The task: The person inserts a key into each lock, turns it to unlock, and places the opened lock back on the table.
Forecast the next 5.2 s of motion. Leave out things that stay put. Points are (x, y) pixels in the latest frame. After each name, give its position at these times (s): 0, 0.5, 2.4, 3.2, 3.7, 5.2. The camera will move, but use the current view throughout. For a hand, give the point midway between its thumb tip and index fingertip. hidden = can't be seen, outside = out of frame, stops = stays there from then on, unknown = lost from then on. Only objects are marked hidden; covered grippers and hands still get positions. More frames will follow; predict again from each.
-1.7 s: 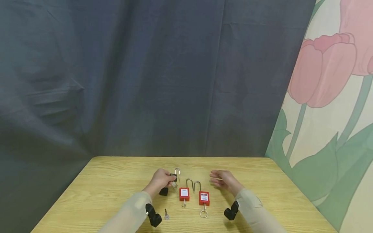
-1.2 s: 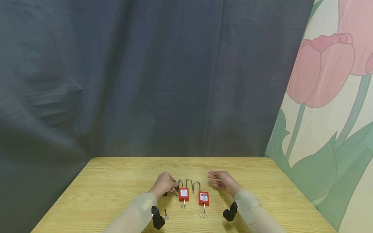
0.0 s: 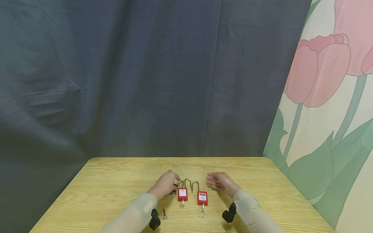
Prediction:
left hand: (182, 185) (184, 186) (159, 178) stops
right hand: (215, 176) (215, 176) (169, 208) (176, 208) (174, 210) (174, 216)

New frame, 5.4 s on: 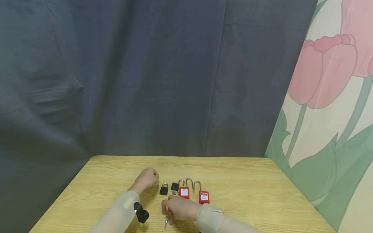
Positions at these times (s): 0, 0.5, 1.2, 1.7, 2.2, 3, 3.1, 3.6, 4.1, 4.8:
small silver keys: (167, 221) (168, 220) (170, 217) (170, 216) (171, 216) (193, 173) (195, 174) (202, 171) (202, 171) (196, 172)

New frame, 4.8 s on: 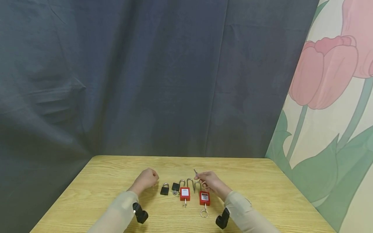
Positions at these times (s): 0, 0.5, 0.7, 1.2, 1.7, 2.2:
small black padlock: (165, 190) (165, 190) (165, 191) (172, 180) (174, 168) (182, 168)
left hand: (161, 180) (165, 184) (169, 191) (180, 180) (182, 167) (189, 165)

